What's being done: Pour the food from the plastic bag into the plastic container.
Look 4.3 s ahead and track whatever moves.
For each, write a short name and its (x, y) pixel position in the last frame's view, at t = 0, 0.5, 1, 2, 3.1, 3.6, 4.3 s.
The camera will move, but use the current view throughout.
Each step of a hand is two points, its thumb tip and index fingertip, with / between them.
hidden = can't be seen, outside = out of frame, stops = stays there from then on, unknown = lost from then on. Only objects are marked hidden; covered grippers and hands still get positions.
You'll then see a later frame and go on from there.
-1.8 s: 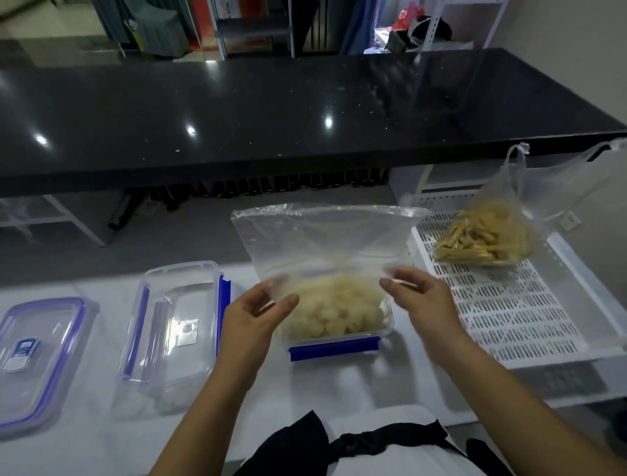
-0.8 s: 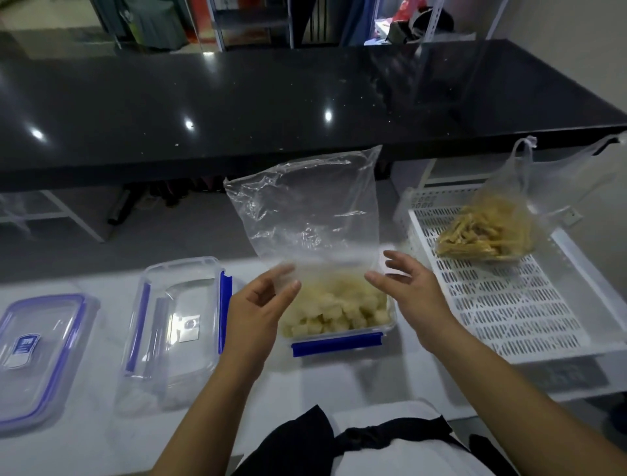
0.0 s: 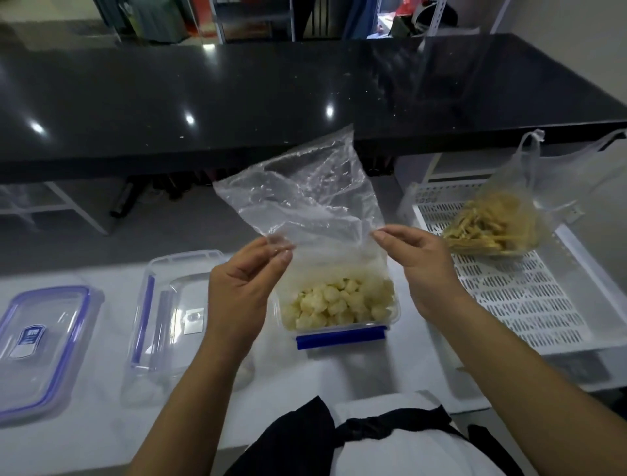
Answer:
clear plastic bag for pale food chunks: (315, 222) (326, 213) (446, 271) (501, 313) (513, 309) stops
left hand: (286, 254)/(292, 240) (282, 242)/(286, 227) (390, 270)/(399, 265) (524, 326)/(501, 296) (389, 413)/(358, 350) (516, 225)/(536, 141) (557, 134)/(559, 116)
right hand: (373, 235)/(374, 230) (386, 238)/(388, 232) (518, 271)/(522, 267) (533, 322)/(513, 291) (506, 398)/(501, 336) outside (607, 141)/(605, 142)

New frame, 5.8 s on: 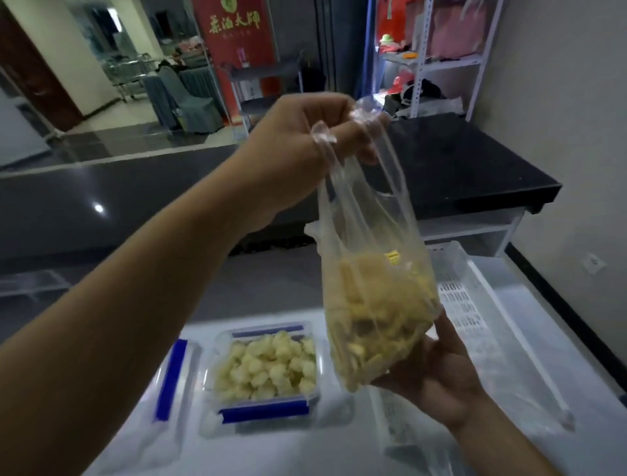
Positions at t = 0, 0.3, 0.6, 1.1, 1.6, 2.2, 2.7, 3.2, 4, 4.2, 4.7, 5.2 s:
clear plastic bag for yellow food sticks: (377, 285) (239, 369) (145, 460) (156, 413) (172, 401) (172, 390) (164, 385) (150, 381) (146, 377) (145, 375) (145, 376) (134, 369)
left hand: (378, 126)/(379, 147) (73, 283)/(119, 211) outside outside (54, 357)/(63, 341) (76, 350)/(65, 342) (71, 358)/(60, 352) (66, 361)/(52, 353) (64, 357)/(59, 347) (65, 363)/(61, 352) (76, 370)/(75, 362) (82, 374)/(80, 367)
right hand: (429, 306)/(365, 304) (268, 405)/(236, 385) (175, 475)/(153, 467) (139, 441)/(168, 390) (141, 400)/(185, 373) (152, 379)/(183, 360) (152, 368)/(185, 351) (139, 358)/(159, 349) (160, 367)/(164, 358) (158, 365)/(162, 355) (157, 362)/(156, 355) (134, 340)/(133, 333)

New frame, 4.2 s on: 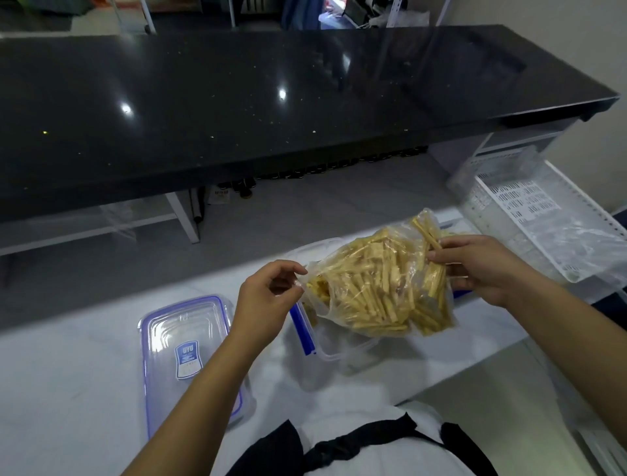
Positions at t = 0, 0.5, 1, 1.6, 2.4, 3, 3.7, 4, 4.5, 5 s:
clear plastic bag for yellow food sticks: (380, 281) (377, 282) (375, 277) (379, 273) (365, 288) (348, 302) (357, 300) (373, 293) (382, 283) (382, 283)
blue-latched container for yellow food sticks: (341, 309) (341, 309) (341, 309) (340, 302) (343, 322) (343, 322) (343, 322) (343, 322) (343, 322) (333, 320)
left hand: (298, 287)/(305, 273) (301, 294)/(311, 283) (313, 294)/(319, 287) (308, 307)/(289, 278) (342, 240)/(346, 232) (301, 328)/(313, 277) (298, 279)/(302, 267) (298, 234)/(302, 229) (287, 248)/(299, 224) (276, 321)/(277, 287)
right hand: (426, 262)/(423, 254) (424, 260)/(421, 254) (410, 242)/(409, 235) (391, 242)/(385, 235) (364, 248)/(361, 249) (370, 388)/(370, 330) (412, 339)/(410, 328) (448, 291)/(454, 285) (411, 316)/(428, 291) (395, 308)/(387, 290)

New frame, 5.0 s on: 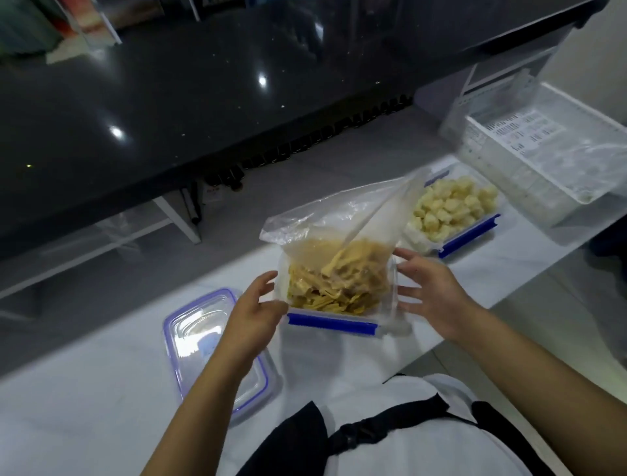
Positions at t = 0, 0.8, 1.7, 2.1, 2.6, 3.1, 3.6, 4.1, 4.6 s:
clear plastic bag for yellow food sticks: (341, 236) (346, 217) (358, 231) (386, 238) (395, 231) (385, 240) (389, 237) (392, 214) (400, 211)
left hand: (283, 300)/(278, 268) (275, 231)/(280, 228) (279, 263)/(283, 257) (293, 256)/(297, 249) (290, 243)/(296, 236) (285, 242)/(294, 233) (288, 242)/(295, 234) (307, 209)/(309, 201) (292, 202)/(295, 192)
right hand: (397, 265)/(387, 250) (374, 203)/(367, 203) (360, 227)/(356, 228) (370, 223)/(363, 226) (363, 216)/(355, 219) (342, 225)/(338, 227) (396, 267)/(388, 253) (380, 247)/(376, 249) (375, 264)/(369, 251)

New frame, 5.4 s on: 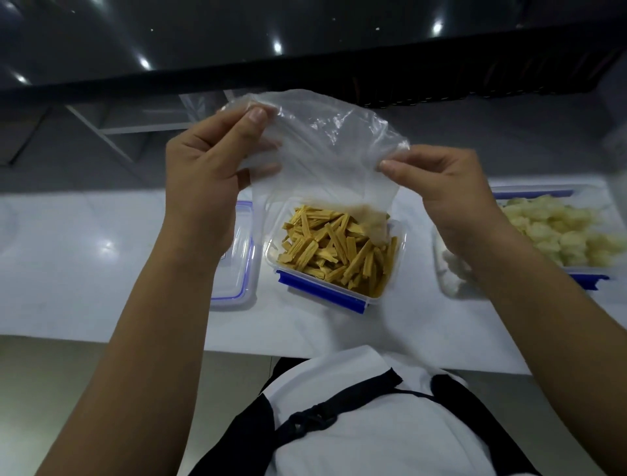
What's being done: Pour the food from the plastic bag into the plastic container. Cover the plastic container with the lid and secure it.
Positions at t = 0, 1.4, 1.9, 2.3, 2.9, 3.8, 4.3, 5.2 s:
clear plastic bag for yellow food sticks: (325, 157) (344, 248) outside outside outside outside stops
clear lid with blue rim: (233, 260) (233, 260) (233, 260) (233, 260) (233, 260) (233, 260) (233, 260) (142, 203)
left hand: (257, 120)/(269, 111) (282, 258)/(279, 189) (544, 279)/(621, 268) outside outside (534, 311)/(488, 236) (244, 310)/(197, 278) (124, 260)/(69, 218)
right hand: (383, 166)/(379, 158) (426, 261)/(425, 281) outside outside outside outside (244, 351)/(235, 301) (116, 235)/(183, 181)

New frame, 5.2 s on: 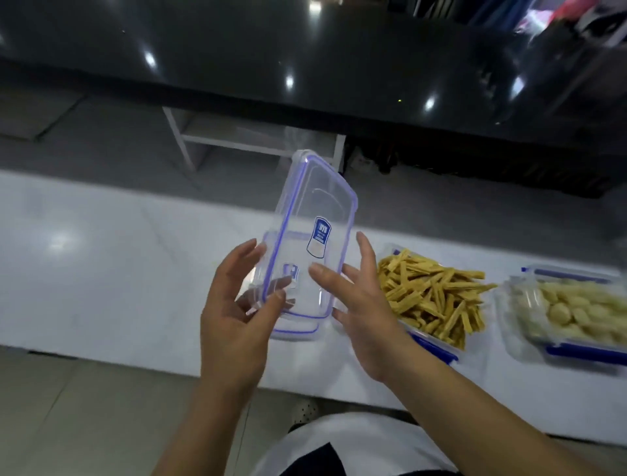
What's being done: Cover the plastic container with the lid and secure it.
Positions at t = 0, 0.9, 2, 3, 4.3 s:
blue-latched container for pale food chunks: (573, 316) (573, 316) (549, 335) (541, 327) (561, 321)
clear lid with blue rim: (309, 238) outside (626, 351) outside (564, 314)
left hand: (281, 292)/(253, 243) (570, 353)/(534, 332) (543, 368)/(507, 345) (532, 358)/(503, 334) (529, 332)/(505, 311)
right hand: (307, 270)/(357, 225) outside outside/(609, 315) outside (566, 340)/(569, 285)

